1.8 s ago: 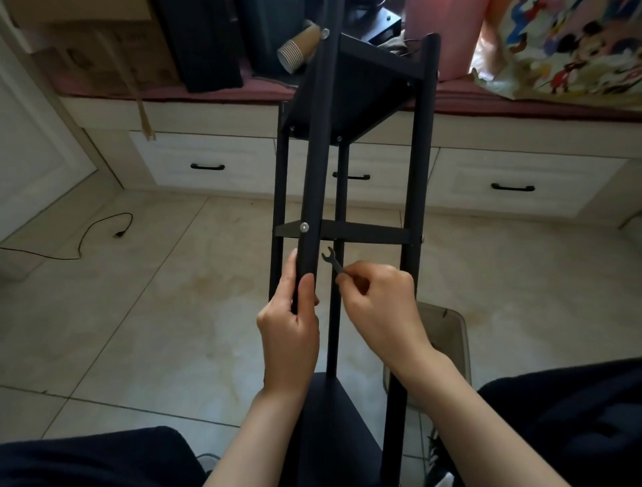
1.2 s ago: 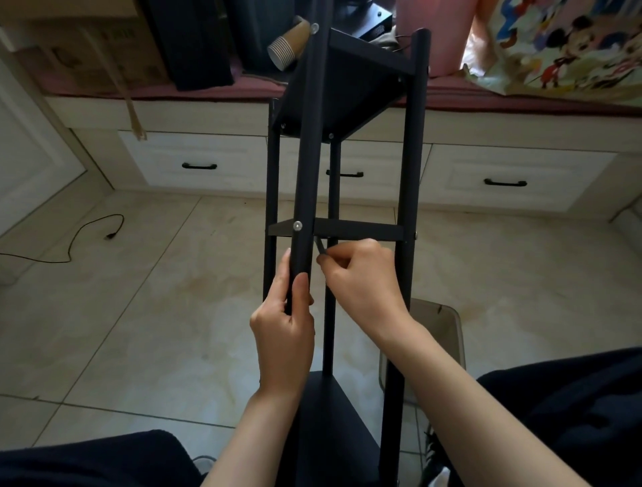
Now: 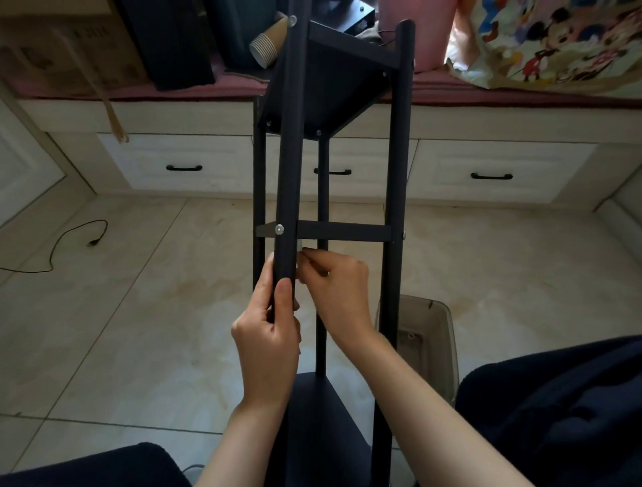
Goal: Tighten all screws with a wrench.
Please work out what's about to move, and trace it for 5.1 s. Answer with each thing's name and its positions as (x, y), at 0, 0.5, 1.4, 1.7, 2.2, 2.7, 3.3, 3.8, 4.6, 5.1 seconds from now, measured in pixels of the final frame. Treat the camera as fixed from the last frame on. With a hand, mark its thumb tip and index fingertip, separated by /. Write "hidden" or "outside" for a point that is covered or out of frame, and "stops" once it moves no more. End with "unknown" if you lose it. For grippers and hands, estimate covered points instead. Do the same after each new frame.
black three-tier shelf: (323, 231) (340, 231) (335, 231) (331, 231) (327, 229) (329, 230) (331, 232) (324, 229) (333, 234) (317, 224)
small silver wrench: (300, 250) (314, 251) (313, 251) (306, 244) (311, 257) (314, 252) (306, 245) (329, 259) (375, 173) (342, 158)
left hand: (283, 281)/(269, 252) (299, 281)/(286, 249) (297, 282)/(284, 250) (290, 282)/(277, 250) (286, 280)/(273, 250) (289, 282)/(274, 251) (287, 283)/(275, 253) (282, 280)/(269, 251) (293, 287)/(267, 251) (255, 267)/(241, 244)
right hand: (298, 253)/(292, 267) (312, 258)/(308, 261) (310, 251)/(306, 266) (301, 251)/(301, 258) (311, 262)/(306, 272) (316, 254)/(311, 269) (303, 253)/(300, 251) (329, 268)/(325, 271) (375, 188)/(368, 197) (343, 171)/(337, 180)

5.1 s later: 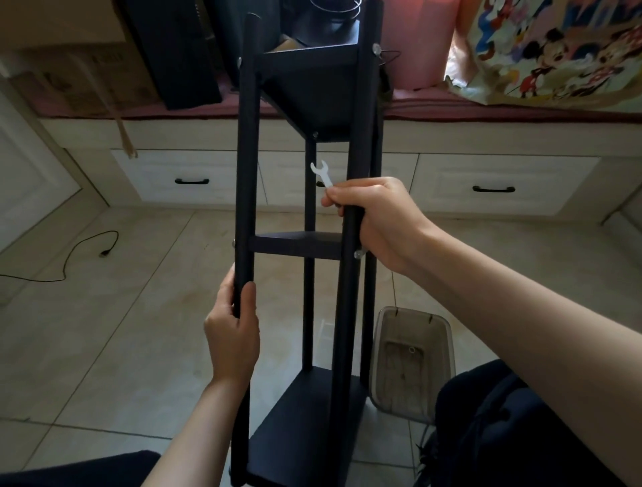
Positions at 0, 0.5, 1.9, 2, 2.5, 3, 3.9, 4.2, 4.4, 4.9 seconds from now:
black three-tier shelf: (306, 243) (297, 242) (263, 243) (265, 244) (267, 245) (272, 244) (283, 245) stops
small silver wrench: (327, 182) (275, 188) (287, 279) (286, 274) (281, 265) (289, 266) (297, 263) (297, 277) (298, 274) (300, 266)
left hand: (247, 284)/(236, 261) (312, 299)/(294, 265) (264, 294)/(240, 257) (271, 295)/(250, 257) (268, 297)/(247, 260) (277, 299)/(255, 261) (282, 299)/(262, 263) (285, 299)/(265, 261) (286, 300)/(266, 261) (287, 300)/(269, 262)
right hand: (328, 194)/(322, 203) (274, 198)/(268, 212) (288, 284)/(283, 285) (290, 275)/(283, 279) (282, 264)/(275, 269) (283, 267)/(275, 273) (280, 265)/(269, 274) (291, 276)/(285, 287) (300, 277)/(293, 284) (298, 271)/(293, 283)

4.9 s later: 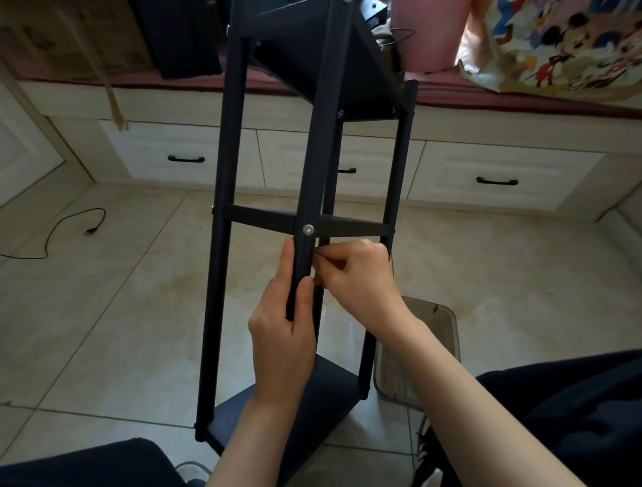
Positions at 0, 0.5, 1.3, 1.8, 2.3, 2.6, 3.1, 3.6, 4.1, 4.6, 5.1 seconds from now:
black three-tier shelf: (307, 223) (302, 221) (300, 220) (307, 223) (305, 222) (300, 221) (303, 223) (311, 226) (302, 234) (303, 263) (296, 256)
small silver wrench: (316, 248) (296, 242) (285, 254) (288, 247) (283, 243) (274, 239) (333, 235) (388, 231) (391, 205) (381, 217) (368, 189)
left hand: (306, 283)/(289, 242) (283, 277)/(264, 236) (266, 271)/(253, 231) (268, 274)/(255, 233) (267, 272)/(255, 231) (259, 271)/(248, 232) (261, 273)/(252, 234) (280, 280)/(268, 238) (275, 291)/(269, 298) (217, 289)/(218, 309) (201, 282)/(208, 297)
right hand: (314, 253)/(309, 266) (293, 251)/(286, 249) (286, 261)/(279, 272) (291, 252)/(285, 267) (286, 249)/(276, 253) (271, 247)/(263, 246) (267, 249)/(260, 248) (382, 238)/(377, 241) (384, 214)/(381, 214) (377, 234)/(373, 235) (366, 208)/(359, 215)

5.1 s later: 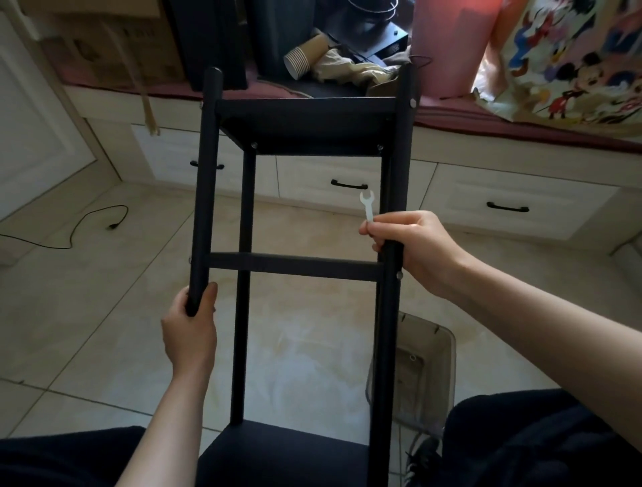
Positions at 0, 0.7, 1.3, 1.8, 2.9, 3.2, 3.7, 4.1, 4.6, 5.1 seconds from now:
black three-tier shelf: (298, 266) (324, 249) (325, 249) (313, 250) (317, 250) (311, 248) (306, 247) stops
small silver wrench: (369, 210) (311, 184) (279, 185) (266, 194) (320, 287) (314, 277) (299, 270) (296, 272) (287, 265) (285, 262)
left hand: (209, 283)/(214, 298) (343, 294)/(321, 253) (321, 320)/(303, 271) (306, 309)/(283, 261) (294, 298)/(275, 258) (287, 295)/(268, 256) (281, 292)/(262, 256) (278, 293)/(261, 256) stops
right hand: (366, 227)/(359, 233) (309, 197)/(300, 198) (281, 195)/(270, 198) (271, 203)/(260, 205) (320, 290)/(314, 294) (314, 282)/(307, 288) (301, 274)/(293, 282) (298, 274)/(292, 290) (288, 271)/(286, 284) (287, 266)/(282, 273)

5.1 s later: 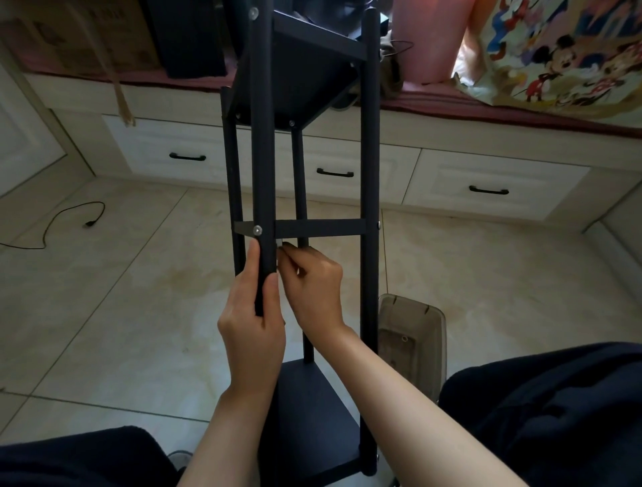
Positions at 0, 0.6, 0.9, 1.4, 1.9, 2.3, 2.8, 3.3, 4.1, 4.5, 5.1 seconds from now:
black three-tier shelf: (300, 228) (312, 230) (318, 231) (320, 231) (317, 230) (317, 229) (322, 231) (328, 234) stops
small silver wrench: (280, 247) (301, 261) (307, 253) (310, 252) (299, 252) (298, 244) (312, 263) (320, 262) (314, 252) (310, 248) (314, 275)
left hand: (273, 274)/(253, 240) (289, 276)/(271, 241) (294, 279)/(274, 242) (294, 279)/(275, 243) (291, 280)/(271, 243) (290, 277)/(271, 242) (299, 279)/(281, 244) (305, 282)/(290, 246) (304, 282)/(287, 245) (302, 277)/(284, 243) (302, 275)/(285, 243)
right hand: (282, 251)/(278, 258) (305, 264)/(299, 289) (310, 258)/(307, 283) (315, 254)/(308, 274) (297, 258)/(292, 268) (295, 249)/(289, 251) (312, 268)/(305, 281) (319, 265)/(312, 281) (309, 256)/(303, 265) (304, 252)/(302, 250) (311, 283)/(305, 284)

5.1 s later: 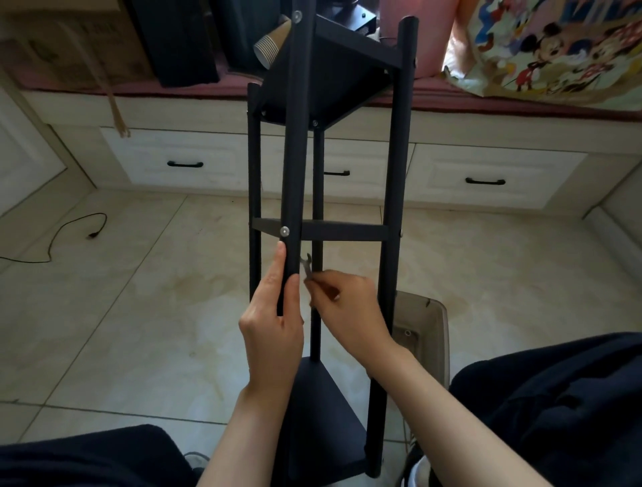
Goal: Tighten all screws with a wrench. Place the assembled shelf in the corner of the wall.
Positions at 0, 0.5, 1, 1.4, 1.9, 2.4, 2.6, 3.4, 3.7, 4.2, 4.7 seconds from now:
black three-tier shelf: (321, 229) (318, 229) (323, 228) (328, 227) (332, 230) (325, 234) (319, 237) (265, 226) (262, 228) (282, 223) (289, 211)
small silver wrench: (309, 272) (419, 263) (409, 329) (411, 337) (400, 340) (387, 344) stops
left hand: (297, 273)/(279, 242) (290, 278)/(272, 243) (292, 277)/(269, 244) (302, 276)/(283, 244) (307, 280)/(290, 247) (311, 287)/(284, 251) (291, 292)/(264, 255) (248, 302)/(203, 268) (285, 307)/(252, 261) (338, 300)/(317, 257) (360, 261)/(342, 229)
right hand: (308, 280)/(302, 282) (415, 268)/(409, 278) (414, 336)/(416, 342) (417, 346)/(415, 351) (410, 257)/(399, 262) (389, 194)/(399, 166) (383, 203)/(387, 171) (312, 205)/(310, 168) (341, 208)/(336, 168) (368, 188)/(367, 179) (397, 111)/(354, 144)

